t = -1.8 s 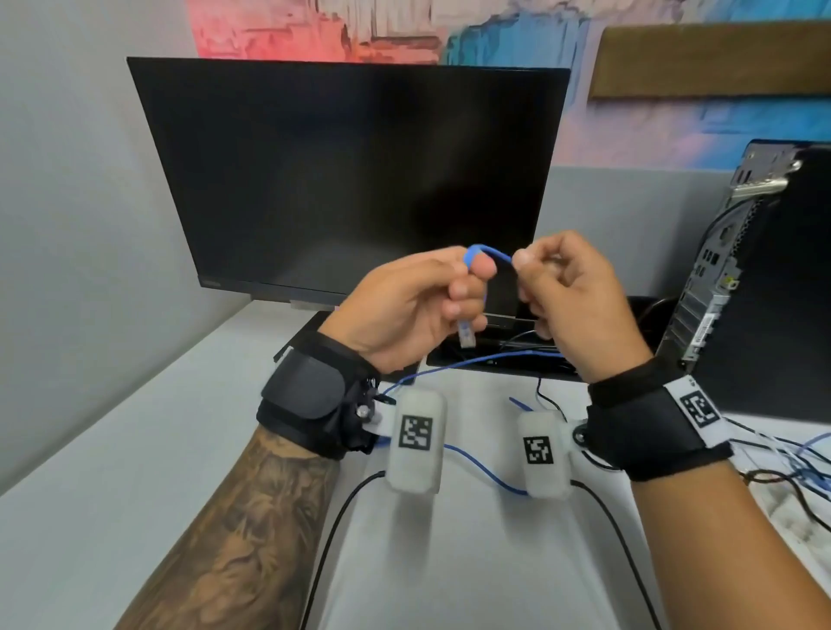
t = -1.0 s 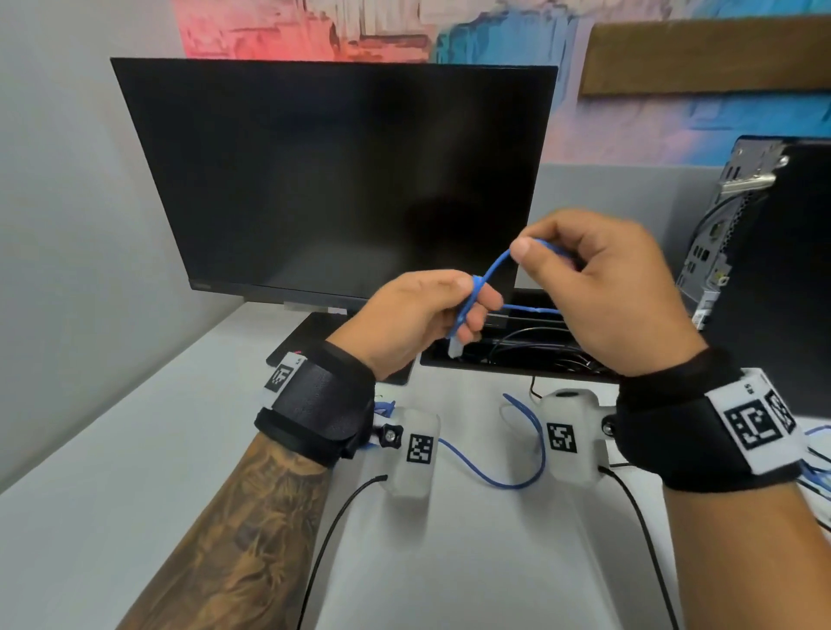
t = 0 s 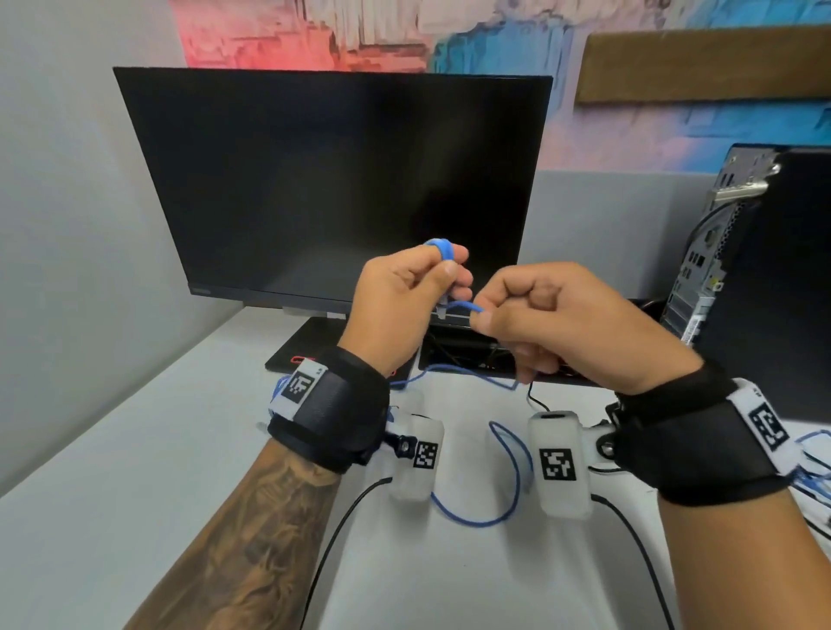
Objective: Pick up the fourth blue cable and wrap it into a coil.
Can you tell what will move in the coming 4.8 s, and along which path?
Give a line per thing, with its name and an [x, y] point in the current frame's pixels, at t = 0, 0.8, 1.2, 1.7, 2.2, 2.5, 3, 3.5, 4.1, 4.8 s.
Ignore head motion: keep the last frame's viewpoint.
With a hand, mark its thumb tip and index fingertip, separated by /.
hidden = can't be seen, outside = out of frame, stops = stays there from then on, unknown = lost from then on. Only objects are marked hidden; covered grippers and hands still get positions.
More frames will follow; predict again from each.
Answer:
blue ethernet cable: [451, 296] [424, 285] [432, 291] [454, 277] [406, 278] [450, 289] [452, 302] [387, 280] [473, 314] [420, 308]
left hand: [442, 269]/[460, 277] [396, 244]/[417, 235] [428, 273]/[446, 286] [436, 261]/[463, 277] [381, 234]/[407, 232] [440, 281]/[458, 307] [450, 282]/[485, 297] [371, 245]/[394, 243] [471, 287]/[500, 323] [417, 265]/[435, 282]
right hand: [472, 316]/[484, 329] [454, 314]/[464, 334] [468, 300]/[464, 322] [480, 279]/[474, 292] [417, 354]/[410, 362] [480, 268]/[471, 290] [480, 277]/[454, 283] [423, 344]/[424, 366] [510, 274]/[496, 281] [449, 358]/[439, 341]

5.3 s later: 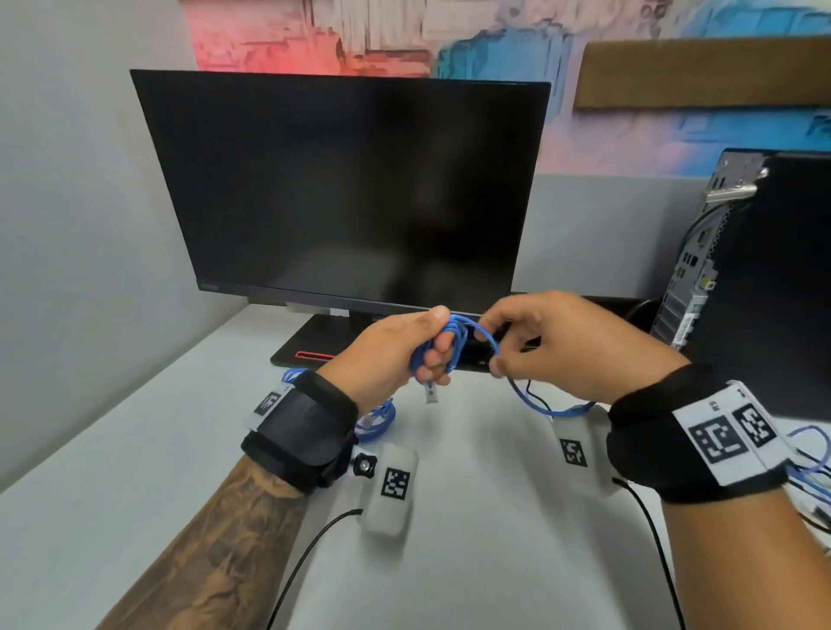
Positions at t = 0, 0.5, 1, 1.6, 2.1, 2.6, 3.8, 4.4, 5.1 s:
blue ethernet cable: [451, 343] [412, 388] [431, 397] [456, 413] [453, 412] [458, 419] [468, 462] [470, 454] [435, 406]
left hand: [442, 307]/[443, 348] [394, 341]/[393, 380] [407, 354]/[410, 389] [432, 372]/[448, 408] [425, 368]/[432, 409] [436, 377]/[439, 419] [478, 405]/[456, 448] [469, 396]/[461, 436] [415, 367]/[437, 387]
right hand: [491, 364]/[481, 349] [482, 410]/[498, 435] [517, 358]/[484, 373] [465, 406]/[487, 426] [494, 394]/[478, 386] [477, 398]/[479, 396] [561, 337]/[540, 354] [513, 366]/[496, 371] [543, 355]/[524, 348]

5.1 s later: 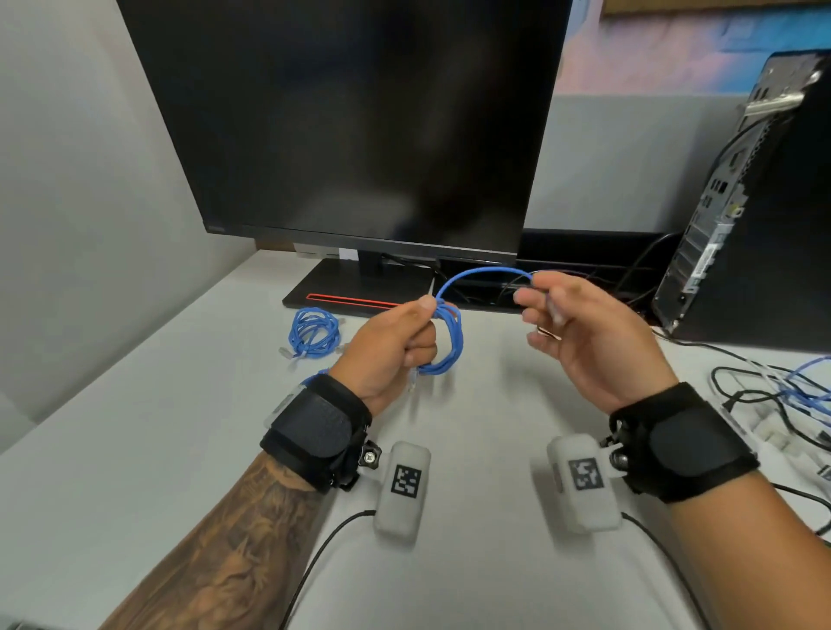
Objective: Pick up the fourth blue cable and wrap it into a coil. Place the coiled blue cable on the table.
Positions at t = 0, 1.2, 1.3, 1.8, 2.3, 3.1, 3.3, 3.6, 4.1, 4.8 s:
blue ethernet cable: [447, 335] [476, 349] [478, 348] [457, 345] [485, 374] [479, 357] [469, 350] [461, 345] [457, 336] [439, 320]
left hand: [426, 299]/[449, 317] [458, 318]/[480, 334] [461, 318]/[477, 339] [476, 329]/[478, 331] [496, 331]/[501, 360] [464, 320]/[483, 329] [453, 326]/[477, 324] [453, 320]/[464, 331] [453, 310]/[464, 318] [440, 290]/[444, 285]
right hand: [557, 282]/[537, 276] [481, 312]/[471, 323] [495, 308]/[483, 328] [499, 306]/[473, 320] [524, 283]/[499, 304] [507, 320]/[500, 297] [495, 326]/[489, 327] [497, 323]/[487, 323] [481, 311]/[462, 314] [497, 322]/[481, 317]

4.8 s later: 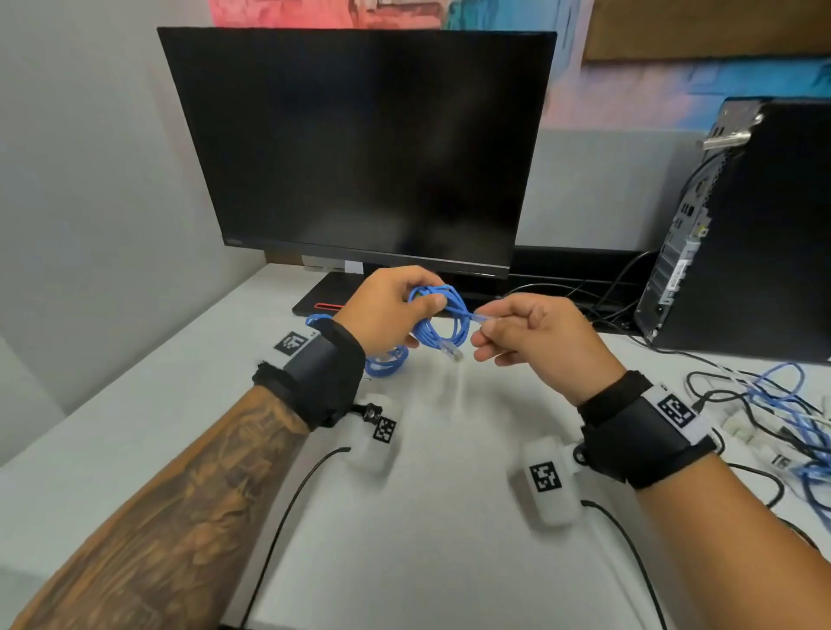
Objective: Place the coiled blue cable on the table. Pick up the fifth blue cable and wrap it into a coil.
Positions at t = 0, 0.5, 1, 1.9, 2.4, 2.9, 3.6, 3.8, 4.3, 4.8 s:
blue ethernet cable: [440, 316] [468, 341] [482, 370] stops
blue ethernet cable: [792, 416] [792, 416] [792, 416] outside outside [829, 302] [609, 222] [609, 203] [622, 186] [622, 161]
black USB cable: [734, 409] [734, 409] [734, 409] [830, 498] outside outside [644, 432] [654, 435] [639, 432] [612, 424]
white charger with cable: [756, 435] [756, 435] [756, 435] [746, 425] [701, 432] [721, 443] [594, 356] [592, 341] [585, 343] [600, 387]
left hand: [440, 295]/[444, 291] [466, 317]/[462, 318] [489, 327]/[485, 314] [722, 336]/[678, 277] [798, 322]/[800, 320] [794, 331]/[814, 347] [552, 115]/[571, 111] [574, 93]/[599, 92] [570, 91]/[597, 88] [551, 14]/[576, 8]
right hand: [490, 323]/[477, 318] [562, 320]/[565, 334] [767, 362]/[786, 382] outside outside [824, 178]/[778, 186] [687, 422]/[680, 414] [680, 333]/[665, 289] [625, 291]/[629, 280] [689, 374]/[692, 384]

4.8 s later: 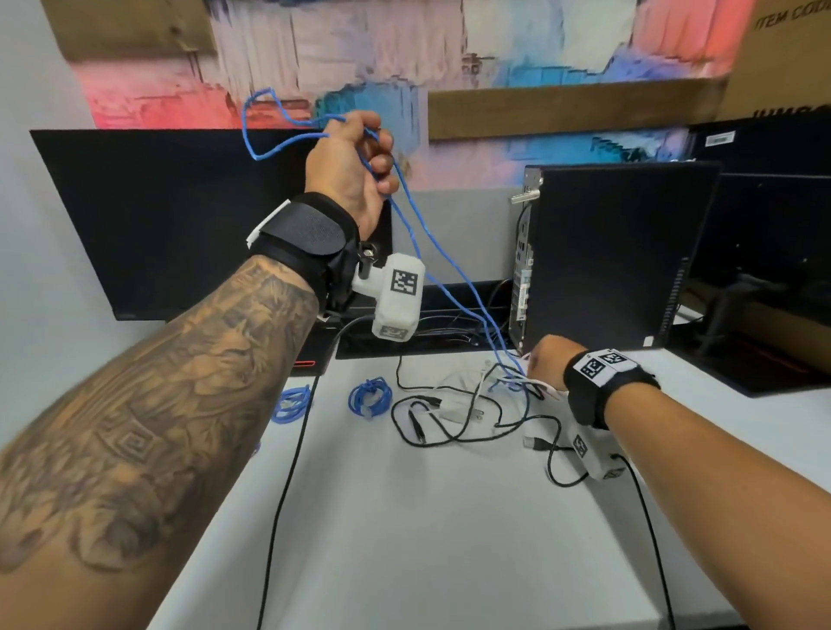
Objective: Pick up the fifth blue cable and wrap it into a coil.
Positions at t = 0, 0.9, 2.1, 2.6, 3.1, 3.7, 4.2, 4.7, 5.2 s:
blue ethernet cable: [413, 227] [460, 270] [382, 218] [354, 204] [419, 276] [447, 303] [351, 240] [327, 282] [319, 348]
black USB cable: [474, 422] [473, 408] [464, 398] [464, 398] [464, 398] [464, 398] [456, 402] [498, 421] [456, 372]
white charger with cable: [480, 396] [462, 391] [467, 402] [484, 394] [473, 387] [486, 390] [480, 394] [514, 416] [478, 382]
left hand: [359, 129]/[372, 127] [496, 319]/[461, 319] [391, 184]/[408, 193] [337, 153]/[351, 152] [455, 271]/[450, 274] [473, 291]/[470, 294] [373, 226]/[376, 242] [362, 268]/[354, 290] [347, 332]/[338, 347]
right hand: [538, 373]/[541, 380] [470, 316]/[479, 292] [471, 324]/[479, 302] [503, 397]/[504, 374] [477, 313]/[484, 328] [459, 326]/[485, 344] [482, 359]/[491, 359] [497, 419]/[496, 410] [369, 328]/[358, 349]

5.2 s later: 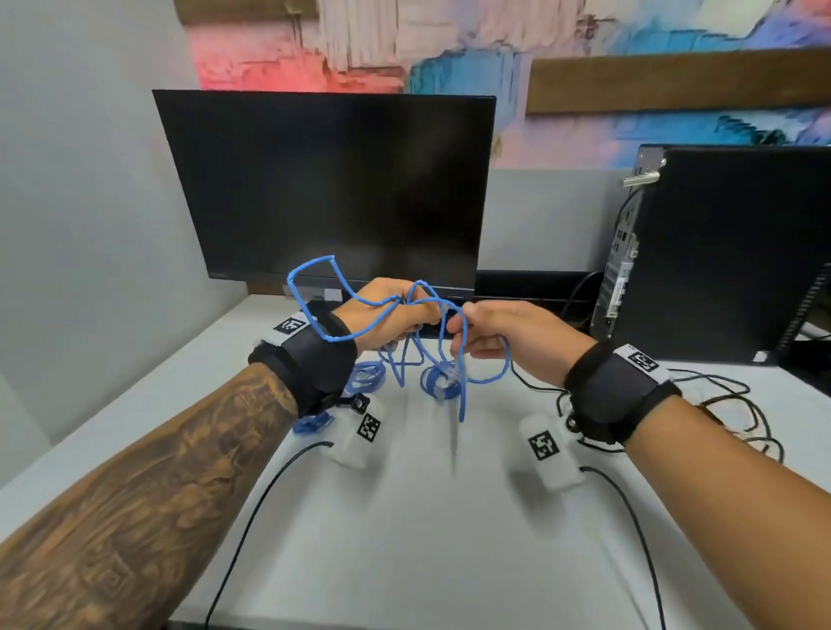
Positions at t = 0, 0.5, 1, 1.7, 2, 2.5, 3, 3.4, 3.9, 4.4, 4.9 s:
blue ethernet cable: [415, 325] [459, 365] [472, 395] [447, 387] [479, 346] [454, 381] [452, 372] [400, 357] [404, 330] [425, 329] [371, 314]
left hand: [439, 311]/[427, 326] [397, 421]/[419, 329] [417, 257]/[420, 284] [381, 292]/[395, 285] [398, 309]/[411, 319] [408, 335]/[419, 346] [410, 328]/[432, 333] [355, 290]/[369, 280] [368, 299]/[384, 293] [387, 298]/[401, 301] [345, 288]/[359, 284]
right hand: [463, 309]/[448, 330] [512, 274]/[501, 293] [471, 257]/[471, 264] [399, 353]/[391, 343] [421, 332]/[405, 306] [432, 298]/[426, 292] [445, 285]/[437, 280] [381, 368]/[374, 342] [394, 328]/[389, 338] [420, 303]/[418, 310] [385, 305]/[386, 322]

